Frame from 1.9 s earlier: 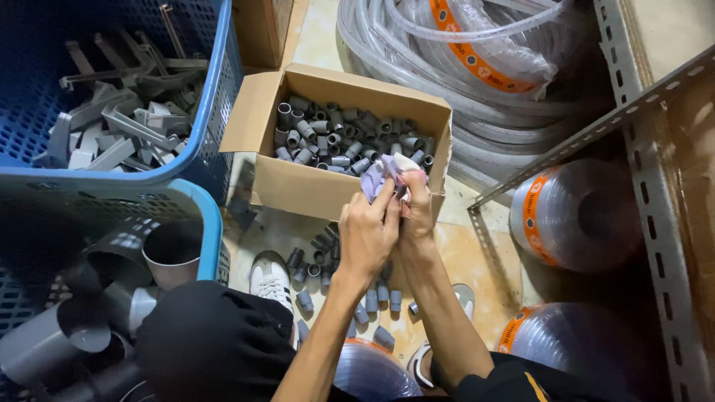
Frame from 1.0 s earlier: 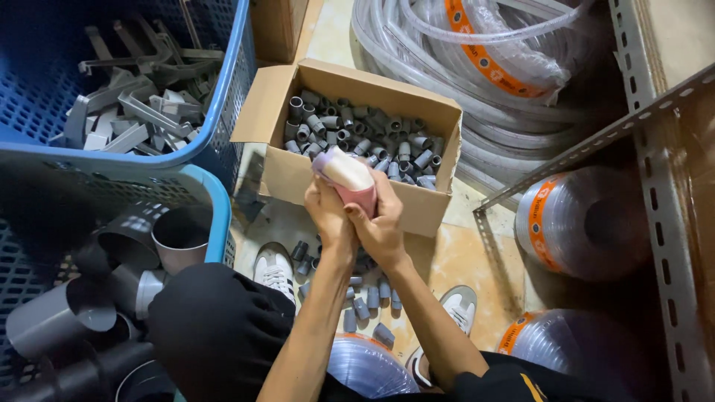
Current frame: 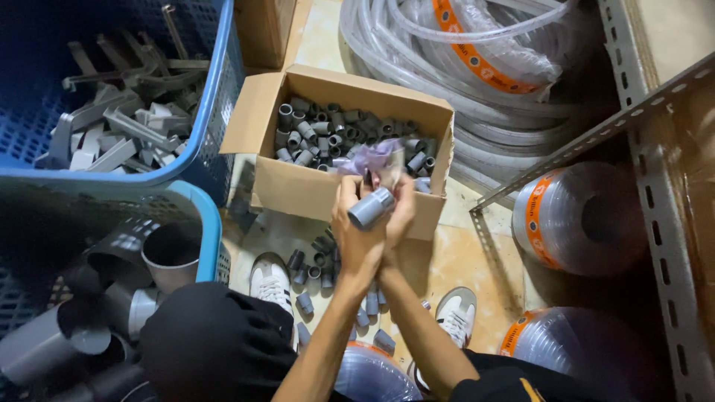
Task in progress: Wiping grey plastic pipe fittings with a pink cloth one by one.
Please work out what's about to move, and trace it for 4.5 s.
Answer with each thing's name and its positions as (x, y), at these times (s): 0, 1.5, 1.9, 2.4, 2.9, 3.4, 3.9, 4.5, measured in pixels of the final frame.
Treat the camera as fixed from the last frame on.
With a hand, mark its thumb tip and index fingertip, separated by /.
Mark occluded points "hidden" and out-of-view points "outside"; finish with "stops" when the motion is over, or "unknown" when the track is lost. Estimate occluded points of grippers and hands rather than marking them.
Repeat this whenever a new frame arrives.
pink, lilac and cream cloth: (374, 160) (389, 160) (383, 152) (380, 195) (407, 171) (347, 173) (369, 220) (387, 183)
grey plastic pipe fitting: hidden hidden hidden hidden (337, 170) hidden hidden (364, 192)
left hand: (373, 189)/(375, 188) (351, 208)/(358, 205) (346, 201)/(352, 197) (326, 172)/(367, 171) (325, 171)/(332, 170) (346, 197)/(339, 166) (357, 183)/(363, 170) (376, 192)/(358, 178)
right hand: (357, 189)/(384, 174) (392, 151)/(393, 145) (384, 151)/(395, 148) (405, 180)/(393, 181) (434, 160)/(430, 170) (378, 166)/(363, 167) (370, 194)/(363, 208) (396, 161)/(377, 190)

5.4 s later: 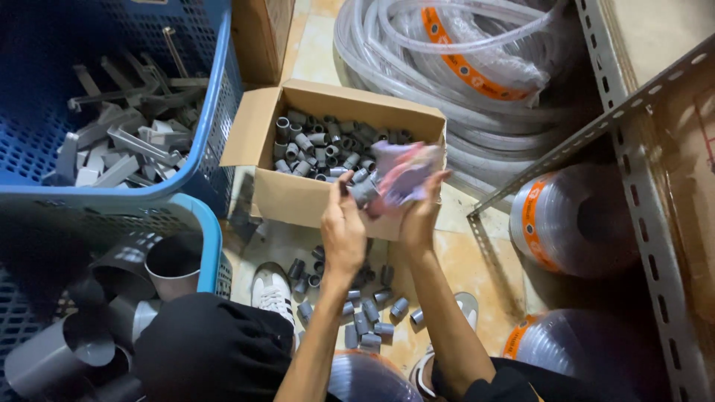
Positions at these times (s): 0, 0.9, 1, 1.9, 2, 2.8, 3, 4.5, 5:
pink, lilac and cream cloth: (402, 174) (366, 199) (353, 206) (346, 252) (349, 242) (299, 134) (330, 166) (391, 180) (384, 181)
left hand: (348, 192)/(354, 173) (347, 196)/(364, 199) (334, 189)/(348, 196) (332, 205)/(329, 212) (332, 203)/(330, 208) (324, 189)/(325, 189) (321, 187)/(326, 187) (377, 177)/(366, 163) (385, 190)/(375, 174)
right hand: (439, 178)/(432, 156) (344, 210)/(347, 177) (328, 233)/(339, 176) (352, 263)/(359, 259) (348, 253)/(351, 249) (297, 146)/(289, 127) (330, 172)/(333, 171) (400, 167)/(385, 161) (409, 168)/(391, 169)

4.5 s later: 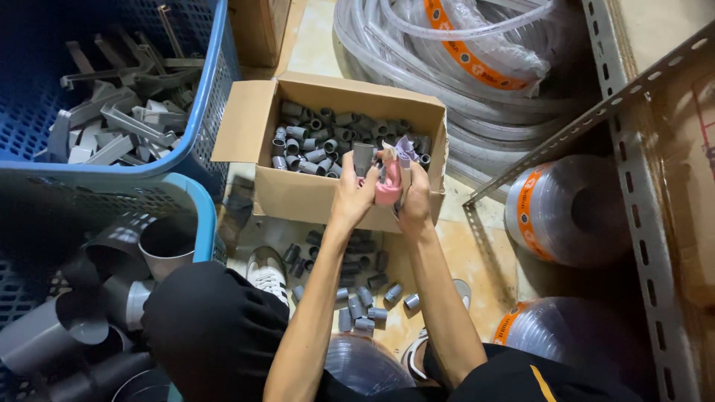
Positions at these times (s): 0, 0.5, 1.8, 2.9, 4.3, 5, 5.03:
pink, lilac and cream cloth: (392, 171) (384, 173) (371, 164) (363, 238) (368, 146) (405, 152) (407, 147)
grey plastic pipe fitting: hidden hidden hidden hidden (362, 141) (341, 157) (340, 156)
left hand: (378, 168)/(366, 154) (385, 182)/(375, 167) (363, 178)/(359, 154) (341, 192)/(339, 192) (339, 164)/(334, 149) (342, 159)/(343, 154) (337, 158)/(340, 152)
right hand: (402, 158)/(387, 152) (410, 160)/(392, 160) (379, 163)/(362, 171) (348, 199)/(358, 229) (372, 132)/(374, 128) (457, 137)/(429, 138) (454, 137)/(427, 134)

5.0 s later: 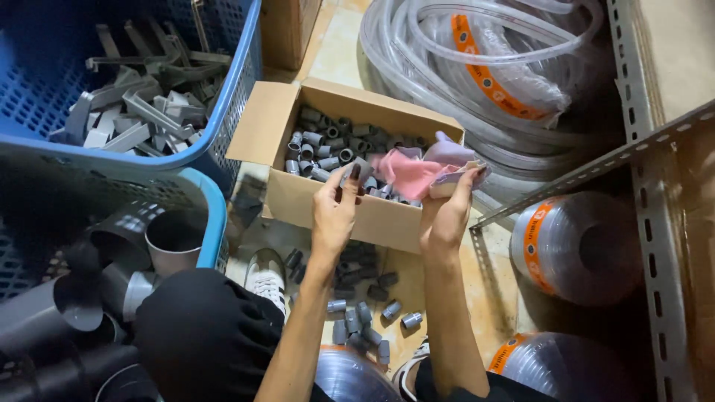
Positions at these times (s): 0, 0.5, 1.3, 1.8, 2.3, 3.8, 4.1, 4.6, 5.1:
pink, lilac and cream cloth: (425, 169) (349, 229) (395, 203) (370, 196) (388, 194) (382, 200) (413, 181) (381, 167) (354, 154)
grey plastic pipe fitting: (356, 171) hidden hidden hidden hidden (373, 182) (380, 217) hidden hidden
left hand: (354, 173)/(356, 167) (343, 176)/(320, 142) (378, 196)/(375, 196) (359, 173)/(312, 157) (372, 184)/(377, 187) (373, 186)/(375, 182) (376, 213)/(366, 216) (350, 246)/(337, 247) (330, 188)/(326, 178)
right hand: (474, 164)/(446, 157) (342, 195)/(327, 177) (421, 181)/(404, 201) (378, 171)/(363, 189) (395, 165)/(400, 189) (383, 174)/(376, 201) (414, 155)/(410, 162) (324, 175)/(318, 160) (347, 168)/(348, 160)

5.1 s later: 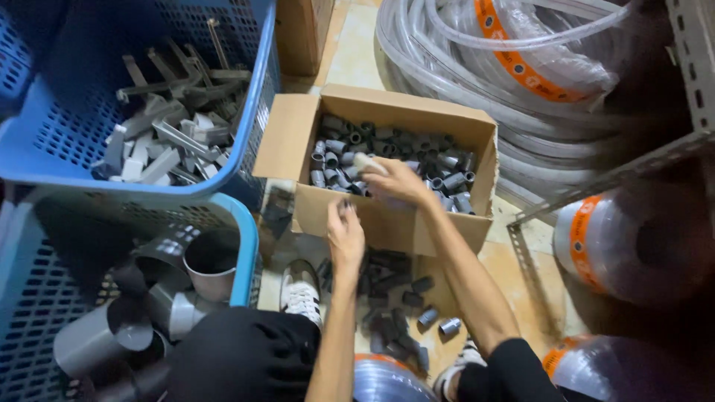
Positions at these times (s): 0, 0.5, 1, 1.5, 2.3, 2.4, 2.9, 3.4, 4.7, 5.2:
pink, lilac and cream cloth: (371, 170) (458, 198) (370, 184) (399, 235) (399, 216) (401, 216) (384, 206) (395, 219) (395, 195) (396, 203)
grey plastic pipe fitting: hidden (398, 208) hidden hidden hidden hidden hidden (383, 232) hidden hidden
left hand: (349, 210)/(344, 199) (386, 206)/(390, 205) (389, 225)/(393, 185) (383, 214)/(404, 199) (383, 213)/(390, 200) (401, 223)/(397, 199) (380, 214)/(365, 172) (405, 231)/(394, 234) (370, 204)/(367, 191) (388, 213)/(377, 193)
right hand: (365, 185)/(366, 176) (516, 149)/(481, 154) (410, 216)/(392, 202) (386, 211)/(389, 208) (411, 202)/(394, 209) (410, 202)/(391, 206) (395, 228)/(388, 189) (395, 204)/(399, 217) (411, 169)/(401, 178) (413, 194)/(401, 192)

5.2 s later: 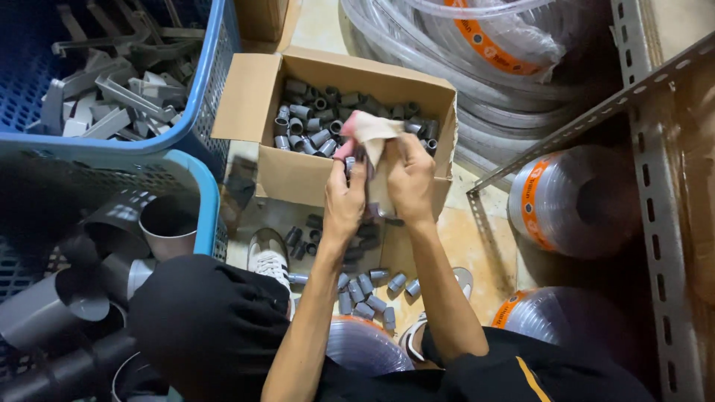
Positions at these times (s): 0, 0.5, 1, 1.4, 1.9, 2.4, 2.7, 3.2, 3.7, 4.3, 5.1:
pink, lilac and cream cloth: (372, 151) (376, 153) (345, 195) (361, 206) (399, 154) (365, 154) (372, 143) (393, 147) (342, 164) (356, 202) (402, 155)
left hand: (364, 159)/(354, 144) (325, 153)/(305, 135) (346, 169)/(345, 161) (352, 191)/(340, 177) (349, 206)/(331, 204) (345, 191)/(334, 194) (343, 185)/(335, 184) (329, 152)/(339, 152) (338, 175)/(345, 171) (352, 173)/(300, 157) (355, 169)/(343, 164)
right hand: (388, 142)/(377, 141) (383, 154)/(363, 134) (341, 176)/(354, 170) (350, 174)/(344, 189) (402, 148)/(413, 142) (369, 157)/(365, 143) (369, 146)/(370, 133) (409, 136)/(393, 142) (367, 162)/(342, 135) (355, 193)/(347, 159) (406, 152)/(403, 157)

